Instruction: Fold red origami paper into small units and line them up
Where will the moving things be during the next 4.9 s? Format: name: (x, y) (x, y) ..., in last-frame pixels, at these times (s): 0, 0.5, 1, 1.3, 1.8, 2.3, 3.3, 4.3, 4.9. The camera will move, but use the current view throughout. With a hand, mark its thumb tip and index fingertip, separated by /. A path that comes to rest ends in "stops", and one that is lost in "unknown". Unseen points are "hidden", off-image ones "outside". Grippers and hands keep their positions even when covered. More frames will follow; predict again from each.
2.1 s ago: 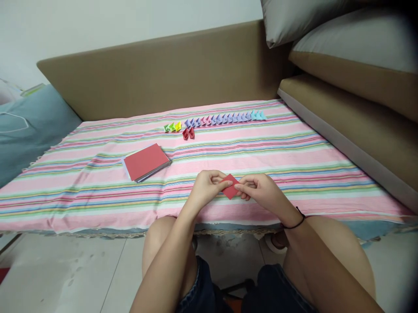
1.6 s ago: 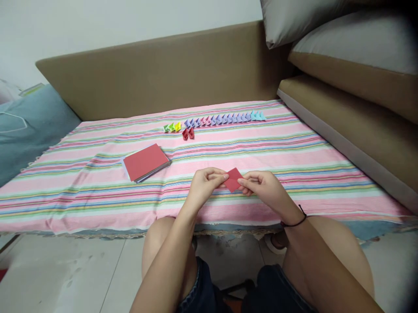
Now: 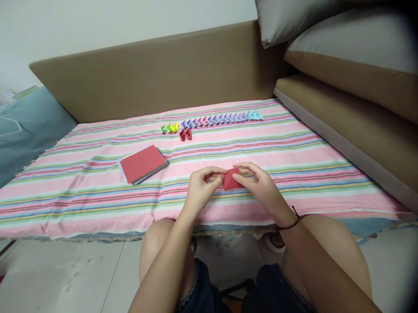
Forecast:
small folded red origami paper: (231, 179) (222, 175) (221, 177) (223, 179) (228, 183) (233, 184) (233, 190) (229, 186) (227, 185)
left hand: (227, 176)/(228, 172) (224, 171)/(215, 166) (220, 170)/(215, 160) (222, 171)/(223, 166) (229, 176)/(229, 170) (233, 175)/(231, 165) (233, 178)/(231, 176) (228, 173)/(227, 172) (226, 172)/(224, 171)
right hand: (234, 175)/(234, 167) (231, 178)/(232, 170) (230, 185)/(223, 174) (231, 188)/(225, 177) (234, 180)/(234, 181) (237, 177)/(238, 178) (237, 179)/(238, 183) (231, 180)/(230, 183) (230, 179)/(229, 181)

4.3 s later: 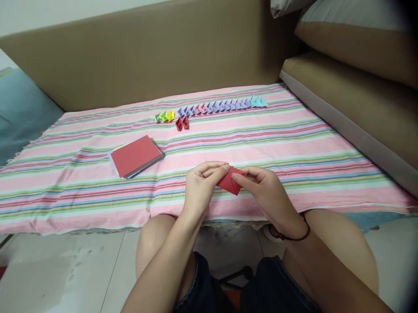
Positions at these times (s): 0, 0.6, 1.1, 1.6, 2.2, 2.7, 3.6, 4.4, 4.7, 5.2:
small folded red origami paper: (230, 181) (228, 179) (227, 178) (238, 171) (240, 170) (238, 178) (237, 168) (230, 163) stops
left hand: (230, 166)/(227, 165) (227, 166)/(225, 164) (225, 164)/(224, 163) (232, 170)/(224, 161) (235, 175)/(229, 168) (233, 178)/(226, 171) (232, 172)/(224, 168) (224, 163)/(222, 154) (226, 167)/(219, 151) (227, 168)/(226, 164)
right hand: (232, 174)/(231, 178) (231, 174)/(230, 176) (238, 167)/(234, 177) (236, 165)/(233, 167) (236, 167)/(239, 161) (233, 171)/(234, 171) (234, 168)/(233, 165) (246, 173)/(234, 174) (250, 163)/(234, 161) (238, 168)/(236, 160)

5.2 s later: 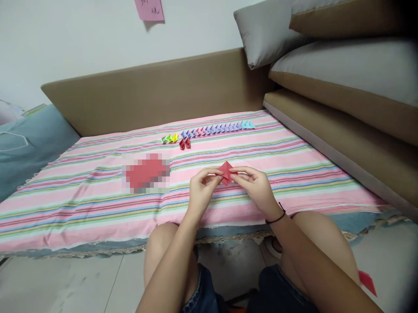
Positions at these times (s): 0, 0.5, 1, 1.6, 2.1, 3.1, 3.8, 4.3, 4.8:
small folded red origami paper: (226, 173) (226, 172) (225, 179) (224, 179) (226, 184) stops
left hand: (223, 176)/(223, 174) (221, 173)/(215, 165) (226, 177)/(225, 171) (222, 174)/(218, 168) (227, 177)/(224, 172) (224, 175)/(223, 176) stops
right hand: (232, 176)/(230, 170) (231, 177)/(230, 175) (231, 176)/(232, 161) (231, 175)/(232, 175) (233, 178)/(235, 180) (226, 185)/(227, 185) (229, 182)/(230, 187) (231, 175)/(226, 181) (224, 182)/(228, 188)

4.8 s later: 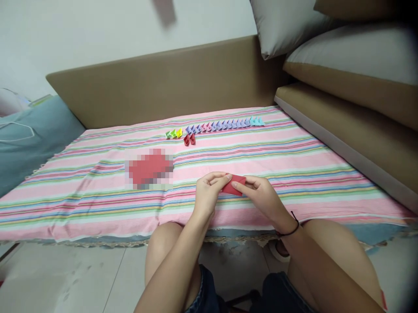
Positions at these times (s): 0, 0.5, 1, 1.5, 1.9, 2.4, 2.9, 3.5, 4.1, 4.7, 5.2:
small folded red origami paper: (234, 184) (234, 188) (238, 190) (238, 173) (237, 175) (238, 182) (234, 188) (237, 179) (240, 177) (239, 179) (241, 181)
left hand: (232, 175)/(229, 175) (232, 178)/(230, 178) (236, 183)/(233, 184) (232, 177)/(227, 174) (241, 188)/(231, 182) (238, 180)/(237, 186) (239, 186)/(233, 191) (236, 180)/(230, 171) (232, 180)/(232, 176) (236, 187)/(234, 174) (235, 188)/(236, 179)
right hand: (232, 183)/(235, 190) (239, 176)/(235, 187) (240, 183)/(240, 189) (241, 178)/(239, 174) (238, 179)/(236, 173) (237, 185)/(236, 178) (232, 191)/(234, 179) (239, 181)/(241, 165) (248, 184)/(240, 169) (247, 187)/(241, 172) (248, 184)/(242, 175)

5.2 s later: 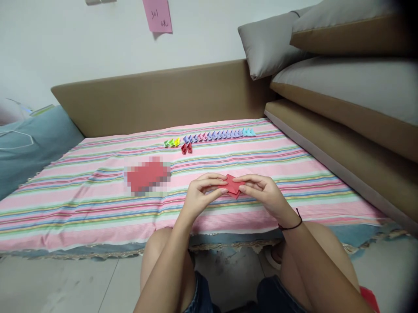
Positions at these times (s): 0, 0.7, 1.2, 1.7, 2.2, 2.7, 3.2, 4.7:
left hand: (228, 192)/(229, 184) (226, 186)/(227, 183) (226, 187)/(228, 176) (226, 184)/(224, 176) (226, 182)/(223, 175) (227, 183)/(224, 176) (228, 184)/(226, 178) (223, 181)/(221, 175)
right hand: (239, 188)/(234, 181) (237, 188)/(234, 180) (238, 183)/(241, 183) (237, 182)/(240, 177) (236, 180)/(240, 180) (235, 181)/(240, 178) (234, 184)/(236, 180) (237, 178)/(231, 181)

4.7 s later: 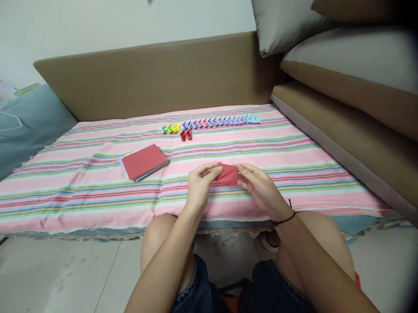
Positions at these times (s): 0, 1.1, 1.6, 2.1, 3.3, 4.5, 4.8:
small folded red origami paper: (226, 175) (232, 172) (232, 181) (234, 194) (232, 182) (226, 181) (227, 181)
left hand: (224, 169)/(221, 163) (228, 170)/(223, 166) (230, 176)/(227, 170) (234, 190)/(236, 184) (237, 181)/(232, 175) (226, 170)/(223, 179) (224, 170)/(223, 178)
right hand: (239, 166)/(233, 168) (229, 178)/(230, 168) (237, 174)/(239, 172) (237, 187)/(236, 186) (239, 177)/(239, 174) (234, 175)/(234, 173) (234, 176)/(235, 174)

